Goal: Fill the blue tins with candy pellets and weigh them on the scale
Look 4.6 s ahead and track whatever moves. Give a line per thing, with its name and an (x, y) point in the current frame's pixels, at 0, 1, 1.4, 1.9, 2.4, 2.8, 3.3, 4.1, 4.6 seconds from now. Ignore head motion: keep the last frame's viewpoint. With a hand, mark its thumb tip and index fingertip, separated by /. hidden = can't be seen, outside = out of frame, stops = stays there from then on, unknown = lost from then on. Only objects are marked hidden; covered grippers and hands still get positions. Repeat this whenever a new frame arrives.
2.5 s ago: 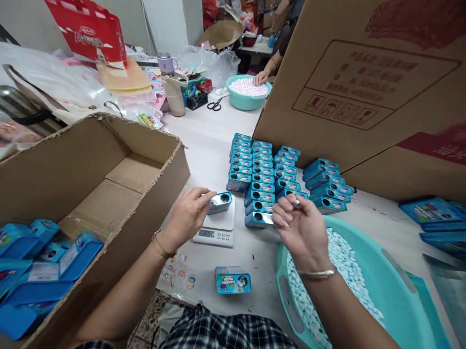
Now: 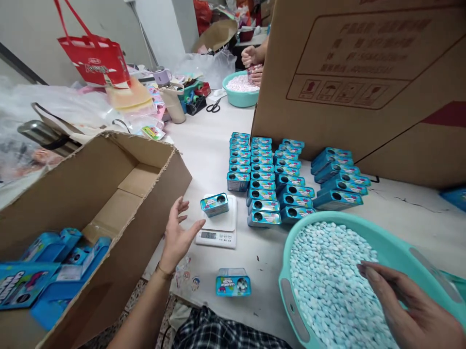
blue candy tin: (215, 205) (281, 236) (352, 264) (225, 207) (215, 207) (215, 207) (215, 207) (215, 208) (229, 200)
left hand: (203, 218)/(185, 197) (275, 245)/(291, 226) (347, 275)/(372, 259) (228, 216)/(224, 202) (196, 214)/(186, 189) (183, 221)/(178, 204) (206, 215)/(197, 191) (215, 213)/(214, 192) (231, 196)/(226, 185)
right hand: (365, 270)/(360, 265) (382, 259)/(353, 245) (391, 270)/(385, 267) (398, 289)/(398, 283) (386, 275)/(392, 272) (382, 262)/(387, 265) (342, 240)/(344, 238) (292, 219)/(289, 215) (383, 290)/(369, 273)

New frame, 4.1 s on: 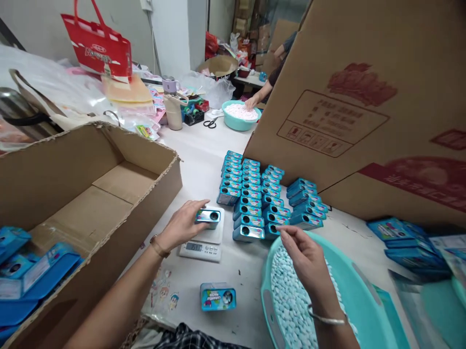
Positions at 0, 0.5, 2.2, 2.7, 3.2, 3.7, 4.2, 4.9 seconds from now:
blue candy tin: (208, 218) (225, 211) hidden hidden (234, 211) (277, 210) (271, 216) (307, 224)
row of blue candy tins: (307, 203) (307, 203) (303, 204) (287, 199) (286, 199) (290, 194) stops
left hand: (209, 223)/(211, 203) (231, 208)/(224, 197) unknown
right hand: (281, 233)/(276, 230) (342, 295)/(331, 283) (308, 197)/(311, 195) (286, 191)/(289, 188) (300, 202)/(300, 199) (286, 213)/(287, 210) (290, 212)/(293, 210) (302, 225)/(302, 221)

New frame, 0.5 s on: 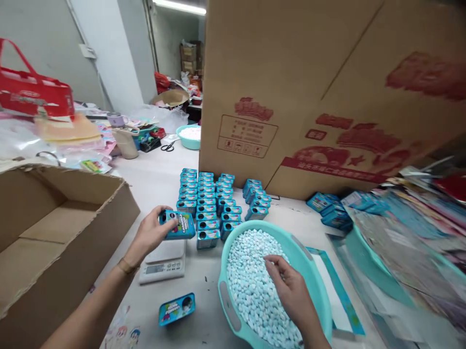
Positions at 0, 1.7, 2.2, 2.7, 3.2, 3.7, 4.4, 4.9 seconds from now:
blue candy tin: (178, 224) hidden hidden (180, 220) (218, 209) (214, 215) (256, 216) (247, 215)
row of blue candy tins: (256, 199) (256, 202) (243, 201) (241, 200) (240, 196) (240, 195) stops
right hand: (271, 261)/(269, 257) (259, 194)/(261, 193) (241, 193)/(243, 191) (251, 200)/(252, 197) (241, 212)/(243, 210) (245, 210)/(248, 208) (253, 218)/(253, 215) (263, 210)/(268, 215)

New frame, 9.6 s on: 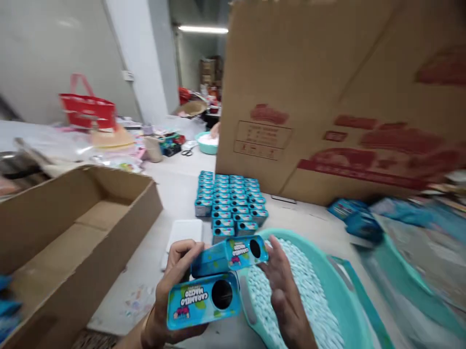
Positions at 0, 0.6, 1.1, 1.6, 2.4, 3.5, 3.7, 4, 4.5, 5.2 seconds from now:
blue candy tin: (86, 260) (220, 252) (273, 228) (284, 241) (290, 259) (292, 250) (291, 245) (290, 250) (287, 267) (293, 252)
blue candy tin: (73, 292) (219, 280) (265, 240) (279, 250) (289, 271) (288, 262) (288, 256) (285, 261) (285, 277) (288, 263)
right hand: (280, 292)/(274, 244) (227, 315)/(239, 241) (274, 322)/(265, 298) (281, 275)/(271, 268) (314, 249)/(305, 251) (316, 234)/(307, 240) (308, 233)/(301, 239) (314, 238)/(303, 240) (305, 253)/(302, 260) (312, 236)/(307, 242)

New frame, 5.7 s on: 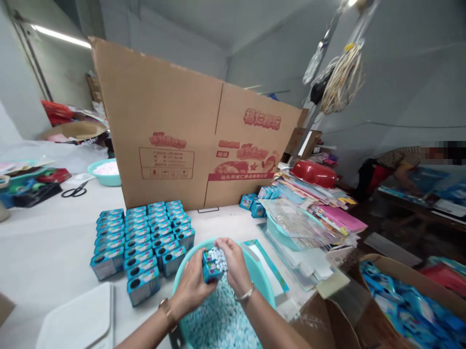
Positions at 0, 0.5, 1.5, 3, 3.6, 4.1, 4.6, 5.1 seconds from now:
blue candy tin: (213, 258) (211, 260) (207, 266) (222, 261) (219, 268) (187, 289) (40, 313) (81, 305)
blue candy tin: (212, 271) (208, 275) (200, 282) (221, 277) (215, 282) (172, 315) (24, 344) outside
right hand: (218, 235)/(219, 241) (221, 236)/(221, 242) (208, 325)/(203, 291) (236, 245)/(237, 252) (237, 243)/(224, 249) (225, 272)/(223, 268) (205, 295)/(203, 278) (204, 282)/(206, 262)

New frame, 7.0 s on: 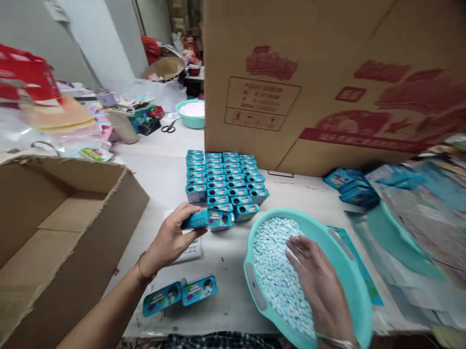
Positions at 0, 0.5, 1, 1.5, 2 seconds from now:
blue candy tin: (206, 220) (324, 265) (256, 233) (174, 220) (167, 219)
left hand: (207, 228)/(207, 214) (311, 266)/(335, 259) (249, 239)/(254, 224) (176, 227)/(174, 216) (158, 226)/(145, 200)
right hand: (311, 242)/(300, 239) (313, 249)/(313, 249) (304, 242)/(306, 239) (313, 247)/(318, 251) (261, 197)/(259, 204)

